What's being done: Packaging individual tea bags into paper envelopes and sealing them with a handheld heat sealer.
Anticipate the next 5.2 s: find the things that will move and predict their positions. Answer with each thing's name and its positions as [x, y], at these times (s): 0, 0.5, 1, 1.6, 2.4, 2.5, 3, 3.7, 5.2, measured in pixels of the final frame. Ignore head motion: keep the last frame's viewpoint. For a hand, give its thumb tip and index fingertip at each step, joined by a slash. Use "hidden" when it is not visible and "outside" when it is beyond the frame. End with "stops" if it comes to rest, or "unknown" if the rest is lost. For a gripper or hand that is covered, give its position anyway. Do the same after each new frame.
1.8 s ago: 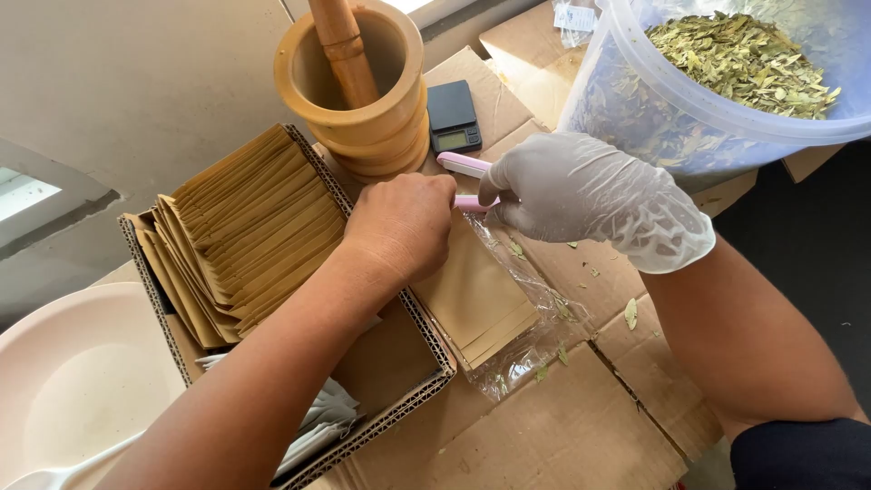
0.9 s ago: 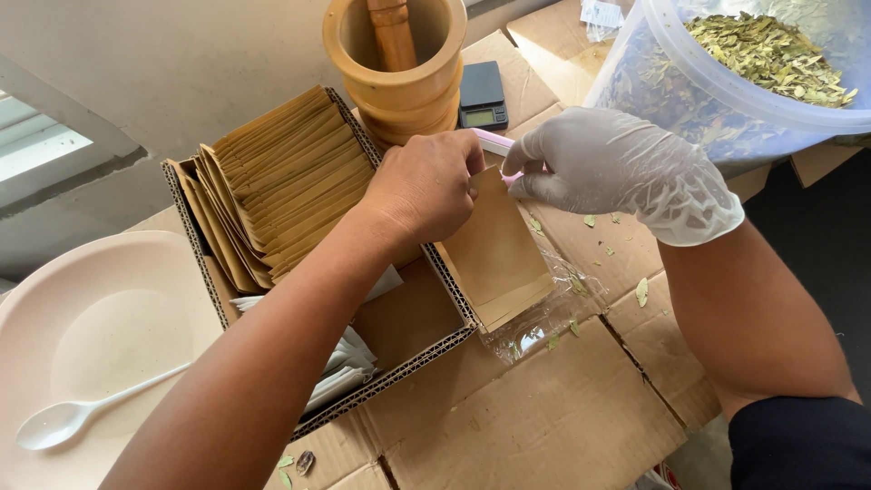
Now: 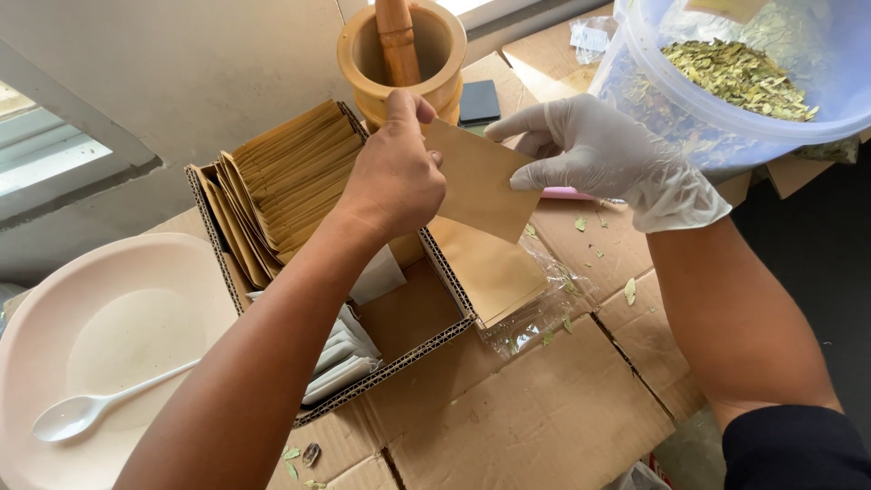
brown paper envelope: [479, 182] [398, 188] [311, 261] [282, 243] [294, 274] [288, 275] [271, 283] [270, 280] [292, 270]
left hand: [426, 157]/[426, 124] [405, 255]/[340, 92] [351, 311]/[277, 196] [339, 280]/[220, 184] [358, 291]/[291, 211] [353, 292]/[280, 209] [352, 300]/[252, 211] [345, 301]/[257, 219] [367, 310]/[251, 197]
right hand: [510, 183]/[483, 142] [438, 155]/[412, 89] [307, 229]/[291, 157] [311, 219]/[291, 151] [305, 245]/[284, 176] [312, 237]/[285, 173] [300, 233]/[279, 206] [303, 220]/[290, 223] [332, 236]/[278, 205]

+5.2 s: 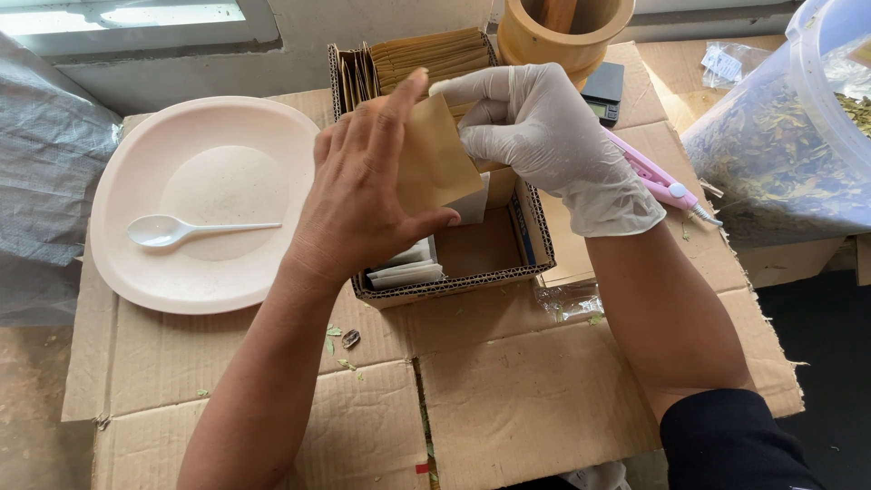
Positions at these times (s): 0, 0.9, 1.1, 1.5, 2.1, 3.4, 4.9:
brown paper envelope: [427, 157] [421, 158] [413, 146] [421, 148] [409, 137] [414, 152] [414, 142]
left hand: [458, 227]/[416, 79] [444, 220]/[415, 87] [442, 207]/[402, 76] [440, 209]/[412, 81] [442, 186]/[387, 73] [446, 219]/[396, 104] [435, 197]/[386, 66]
right hand: [468, 141]/[430, 97] [451, 138]/[429, 60] [478, 153]/[426, 52] [440, 149]/[443, 39] [440, 152]/[448, 16] [443, 177]/[389, 92] [442, 176]/[404, 52]

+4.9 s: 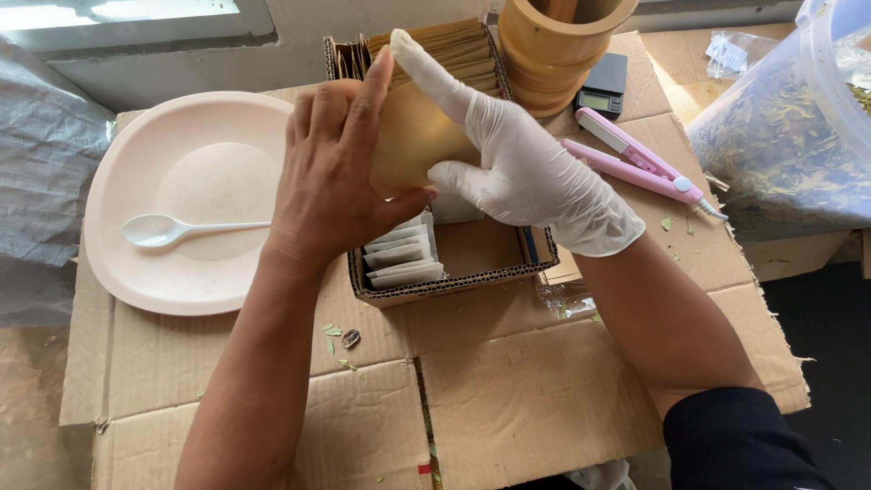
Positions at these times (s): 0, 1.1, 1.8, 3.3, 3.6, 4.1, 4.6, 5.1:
brown paper envelope: [411, 137] [404, 120] [401, 117] [392, 124] [395, 135] [376, 124] [386, 123] [406, 130]
white tea bag: [455, 208] [455, 208] [455, 208] [455, 208] [455, 199] [468, 141] [478, 72] [486, 70]
left hand: [434, 194]/[381, 58] [415, 188]/[362, 62] [409, 185]/[356, 56] [426, 172]/[366, 64] [425, 191]/[380, 77] [410, 182]/[359, 58] [429, 179]/[360, 63] [434, 180]/[368, 62]
right hand: [440, 173]/[400, 44] [447, 134]/[433, 9] [445, 124]/[435, 5] [455, 183]/[458, 142] [462, 187]/[477, 168] [462, 121]/[465, 110] [506, 53]/[499, 4] [484, 63]/[511, 7]

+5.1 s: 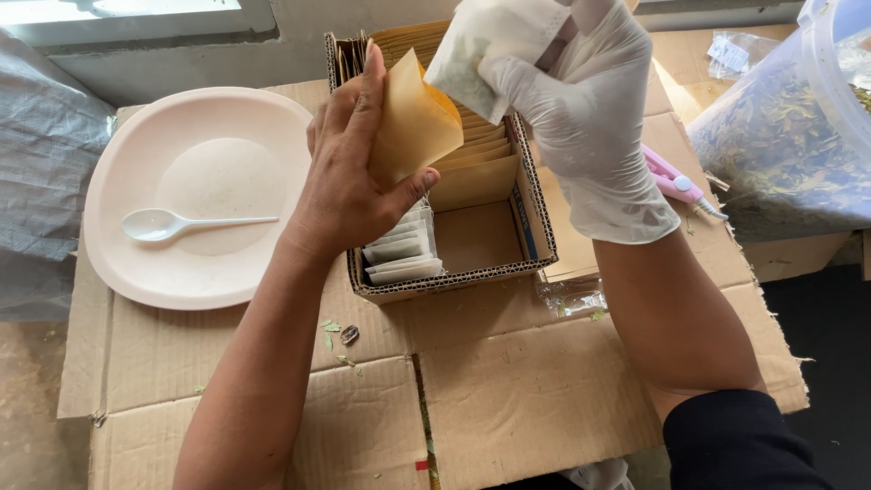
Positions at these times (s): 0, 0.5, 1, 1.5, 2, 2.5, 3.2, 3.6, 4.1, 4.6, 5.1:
white tea bag: [490, 54] [472, 53] [472, 53] [460, 70] [460, 78] hidden hidden hidden hidden hidden hidden
left hand: [436, 174]/[371, 55] [441, 192]/[382, 60] [451, 182]/[369, 54] [424, 173]/[355, 40] [416, 178]/[370, 50] [435, 180]/[386, 65] [440, 182]/[381, 66] [440, 188]/[387, 69] [439, 186]/[382, 68] [445, 176]/[375, 66] [448, 175]/[371, 63]
right hand: [487, 56]/outside [442, 78]/outside [450, 81]/outside [452, 104]/outside [445, 111]/outside [418, 151]/[438, 0] [427, 127]/outside [421, 134]/[437, 6] [448, 114]/outside [437, 125]/outside [432, 137]/outside

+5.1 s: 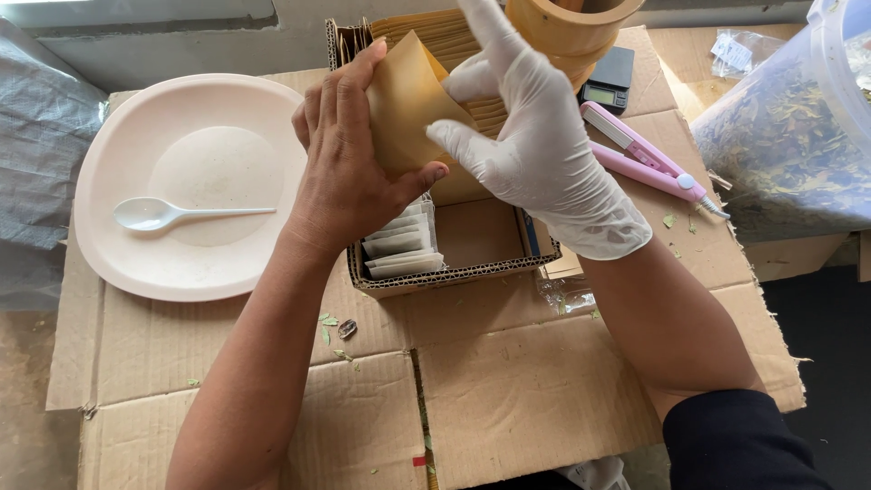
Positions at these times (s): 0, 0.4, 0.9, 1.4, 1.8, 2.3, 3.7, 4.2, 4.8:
brown paper envelope: [411, 106] [406, 101] [449, 121] [467, 157] [484, 152] [466, 175] [478, 200] stops
pink handheld heat sealer: [642, 157] [642, 157] [642, 157] [642, 157] [642, 157] [642, 157] [642, 157] [690, 141] [725, 132]
left hand: [452, 169]/[376, 52] [458, 176]/[367, 43] [406, 114]/[401, 115] [429, 154]/[423, 159] [441, 161]/[426, 147] [433, 167]/[425, 144] [600, 151]/[602, 112] [612, 178]/[605, 139] [617, 179]/[614, 148]
right hand: [438, 129]/outside [445, 100]/outside [479, 76]/outside [493, 107]/[466, 49] [511, 95]/[483, 42] [481, 131]/[448, 69] [626, 137]/[634, 92] [643, 201]/[643, 142] [672, 182]/[665, 158]

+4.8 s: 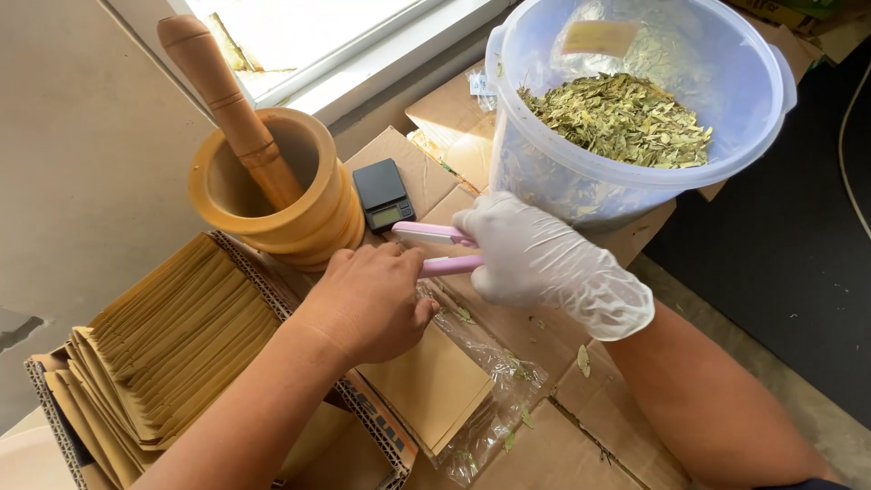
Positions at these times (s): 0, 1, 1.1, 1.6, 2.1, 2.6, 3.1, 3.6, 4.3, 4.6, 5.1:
brown paper envelope: [316, 438] [316, 438] [316, 438] [294, 436] [298, 432] [284, 433] [270, 436] [265, 428] [257, 443] [239, 467] [212, 453]
pink handheld heat sealer: [467, 250] [270, 361] [269, 367] [256, 385] [267, 380] [262, 378] [258, 391] [237, 400] [229, 413] [202, 436] [179, 417]
left hand: [430, 305]/[418, 264] [244, 466]/[175, 429] [241, 464]/[185, 434] [246, 445]/[216, 439] [254, 433]/[218, 431] [229, 432]/[208, 441] [215, 433]/[205, 439] [237, 439]/[217, 437] [236, 447]/[202, 432] [233, 456]/[124, 408] [191, 438]/[104, 403]
right hand: [483, 269]/[467, 245] [314, 344]/[194, 337] [295, 364]/[216, 333] [270, 390]/[231, 357] [269, 392]/[239, 350] [270, 395]/[238, 342] [268, 398]/[221, 347] [243, 392]/[215, 366] [235, 402]/[211, 385] [206, 420]/[177, 384] [192, 403]/[148, 355]

